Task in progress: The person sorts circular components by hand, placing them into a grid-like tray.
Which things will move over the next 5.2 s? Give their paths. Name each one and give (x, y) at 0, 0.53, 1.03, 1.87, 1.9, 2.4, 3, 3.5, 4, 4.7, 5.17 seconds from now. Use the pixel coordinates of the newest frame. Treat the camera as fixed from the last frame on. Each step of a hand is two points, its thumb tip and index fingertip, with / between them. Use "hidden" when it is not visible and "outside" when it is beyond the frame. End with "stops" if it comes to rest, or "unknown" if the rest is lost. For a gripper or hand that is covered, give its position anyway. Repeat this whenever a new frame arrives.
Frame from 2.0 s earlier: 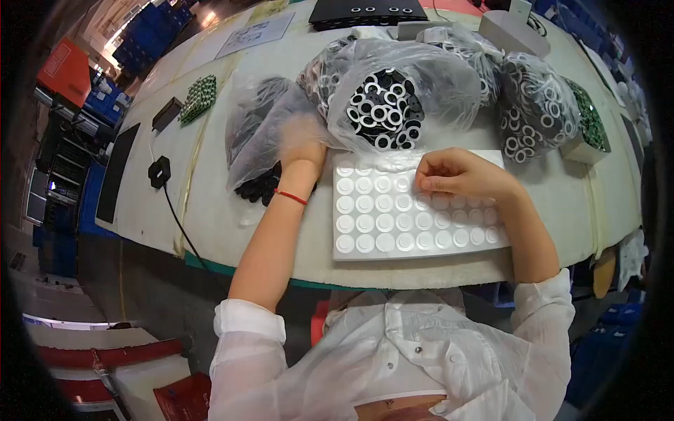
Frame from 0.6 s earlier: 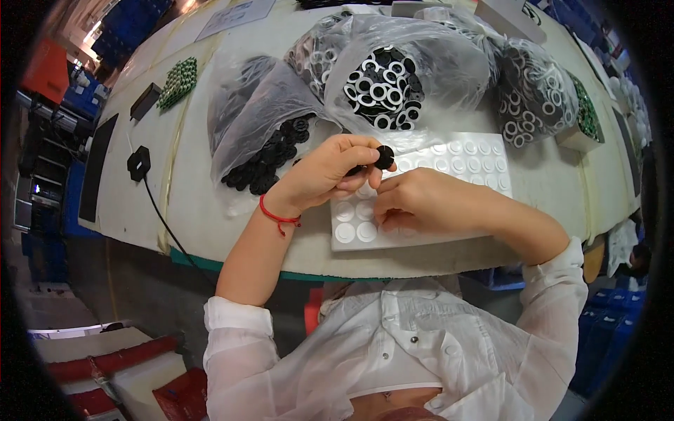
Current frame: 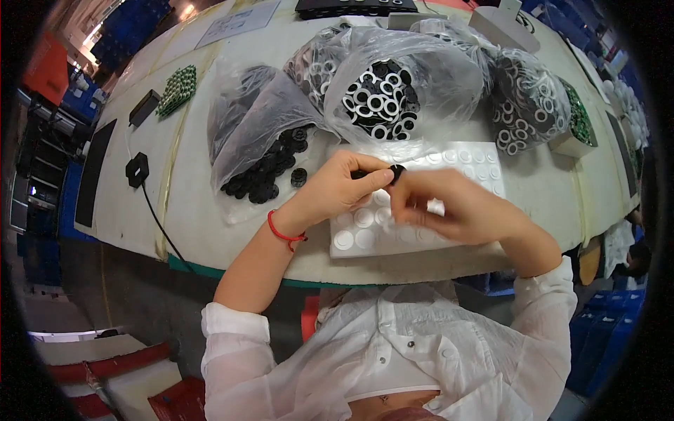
open clear plastic bag of white-ringed black discs: (396, 91) (396, 91) (396, 91) (396, 91) (396, 91) (398, 94) (358, 23) (356, 59) (383, 93) (394, 95) (394, 93)
left hand: (389, 177)/(396, 187) (387, 166)/(399, 187) (389, 180)/(401, 184) (392, 174)/(395, 178) (394, 170)/(396, 177) (338, 106)/(313, 120) (273, 23)/(277, 40) (280, 68)/(272, 90) (321, 107)/(296, 111) (305, 165)/(310, 174) (330, 155)/(309, 156)
right hand: (405, 221)/(402, 210) (403, 166)/(410, 153) (402, 169)/(409, 153) (395, 159)/(399, 146) (394, 149)/(397, 137) (441, 110)/(466, 115) (432, 10)/(426, 22) (444, 43)/(443, 65) (452, 82)/(462, 78) (467, 102)/(454, 97) (484, 151)/(482, 140)

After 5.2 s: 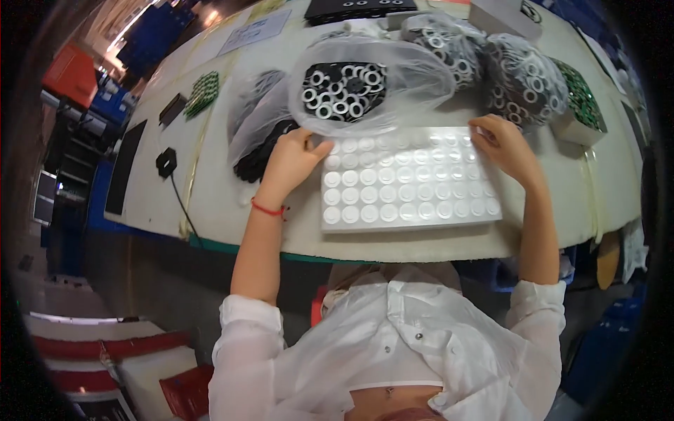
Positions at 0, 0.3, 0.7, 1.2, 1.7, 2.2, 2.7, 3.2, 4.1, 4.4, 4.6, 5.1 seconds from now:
translucent dotted sticker backing sheet: (411, 177) (408, 180) (412, 180) (413, 182) (408, 179) (411, 193) (425, 211) (448, 158) (530, 280) (524, 263) (524, 267) hidden
left hand: (329, 145)/(312, 146) (332, 144)/(309, 154) (317, 137)/(309, 144) (336, 151)/(316, 150) (342, 158)/(311, 158) (332, 169)/(328, 163) (360, 169)/(349, 166) (341, 105)/(327, 110) (368, 210)/(367, 220) (313, 176)/(313, 193) (272, 171)/(277, 185) (325, 193)/(322, 197)
right hand: (477, 137)/(475, 127) (476, 137)/(477, 128) (475, 136)/(477, 130) (470, 143)/(472, 135) (473, 178)/(474, 169) (492, 181)/(494, 176) (515, 149)/(514, 142) (554, 145)/(553, 136) (560, 276)/(557, 275) (549, 266)/(550, 261) (571, 253)/(572, 252) (509, 190)/(512, 167)

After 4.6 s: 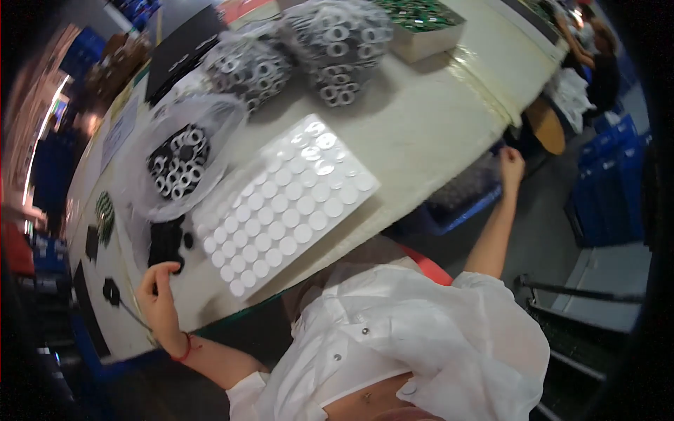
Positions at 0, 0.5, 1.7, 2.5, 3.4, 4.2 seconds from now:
sheet of round white stickers: (286, 207) (276, 212) (327, 205) (315, 204) (311, 192) (318, 186)
left hand: (163, 265)/(176, 273) (216, 256)/(221, 258) (260, 247)/(242, 233) (234, 234)/(227, 225) (229, 190)/(243, 196) (206, 202)/(213, 195)
right hand: (503, 150)/(504, 148) (376, 149)/(368, 125) (402, 156)/(398, 141) (373, 225)/(383, 182) (287, 280)/(278, 223) (292, 263)/(281, 228)

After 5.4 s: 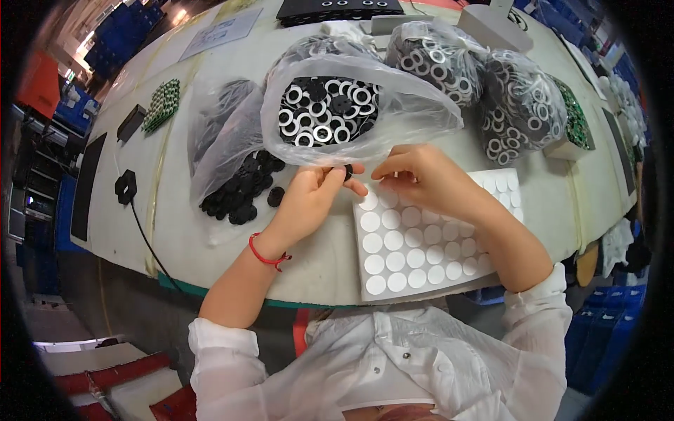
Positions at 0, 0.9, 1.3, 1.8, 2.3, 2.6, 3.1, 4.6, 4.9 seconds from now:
black plastic disc: (347, 172) (360, 178) (372, 187) (370, 192) (365, 189) (370, 201) (363, 140) hidden hidden
white ring sticker: hidden (382, 221) (370, 188) (369, 193) (365, 188) (369, 201) (363, 140) hidden hidden
left hand: (344, 168)/(361, 170) (360, 179)/(371, 177) (363, 191)/(384, 180) (368, 196)/(390, 189) (367, 201)/(376, 187) (372, 211)/(386, 204) (358, 178)/(378, 197) (346, 177)/(360, 166) (341, 172)/(361, 167)
right hand: (385, 189)/(379, 177) (389, 216)/(394, 211) (375, 180)/(382, 176) (374, 183)/(382, 180) (375, 194)/(382, 185) (373, 195)/(379, 195) (392, 136)/(388, 136) (383, 219)/(372, 214) (374, 216)/(371, 210)

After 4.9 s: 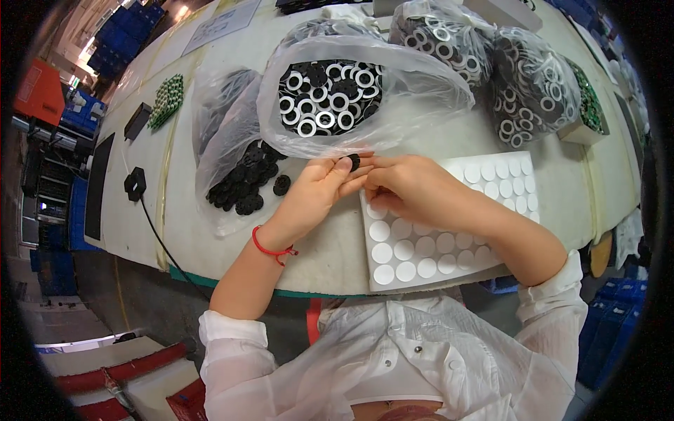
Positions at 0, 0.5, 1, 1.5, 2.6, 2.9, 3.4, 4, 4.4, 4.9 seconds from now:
black plastic disc: (351, 162) (363, 165) (381, 181) (377, 181) hidden hidden hidden hidden hidden hidden
white ring sticker: hidden (398, 264) (380, 183) (376, 182) hidden hidden hidden hidden hidden hidden
handful of black plastic discs: hidden hidden hidden hidden hidden hidden hidden (344, 217) (345, 192) (346, 167)
left hand: (347, 157)/(368, 151) (363, 161)/(379, 161) (372, 182)/(395, 177) (377, 187)/(396, 171) (282, 151)/(278, 150) (297, 139)/(290, 125) (230, 112)/(229, 106) (379, 182)/(390, 195) (358, 142)/(376, 164) (369, 153)/(374, 166)
right hand: (382, 202)/(379, 196) (403, 257)/(407, 251) (383, 168)/(391, 160) (391, 172)/(397, 161) (386, 175)/(372, 170) (382, 194)/(369, 186) (392, 201)/(381, 193) (373, 210)/(364, 196) (385, 159)/(391, 160) (408, 162)/(404, 157)

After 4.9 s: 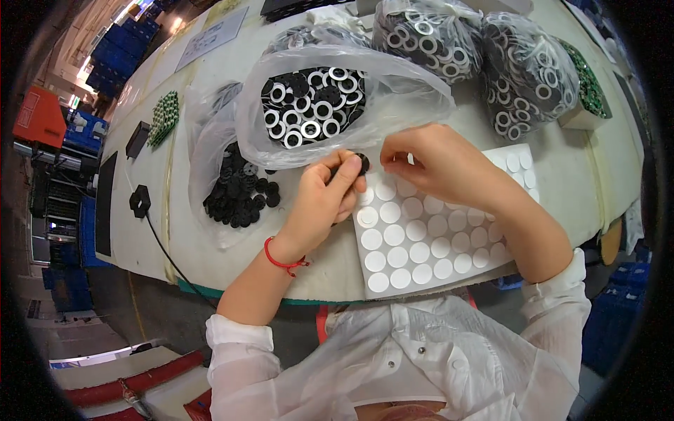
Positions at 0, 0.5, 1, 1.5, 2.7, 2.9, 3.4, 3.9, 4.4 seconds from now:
handful of black plastic discs: (333, 177) (336, 177) (341, 185) (346, 189) (355, 197) (356, 208) (335, 200) (351, 208) (349, 210)
black plastic disc: (360, 164) (362, 165) (372, 174) (376, 177) (380, 187) (339, 89) hidden hidden hidden
white ring sticker: (385, 189) (385, 190) (372, 183) (373, 178) (381, 183) (337, 89) hidden hidden hidden
black plastic disc: hidden hidden hidden hidden hidden hidden (343, 168) (367, 176) (367, 174)
white ring sticker: hidden hidden hidden hidden hidden (407, 186) (407, 186) (408, 186) (398, 241)
left hand: (355, 160)/(362, 173) (358, 160)/(369, 168) (361, 165)/(379, 168) (368, 179)/(382, 173) (385, 202)/(389, 200) (370, 173)/(387, 193) (348, 171)/(365, 156) (366, 171)/(388, 168) (364, 168)/(382, 163)
right hand: (396, 167)/(392, 162) (395, 184)/(393, 177) (379, 173)/(387, 172) (381, 163)/(388, 156) (381, 195)/(380, 177) (386, 121)/(382, 92) (420, 169)/(412, 162) (414, 179)/(415, 175) (409, 228)/(414, 228)

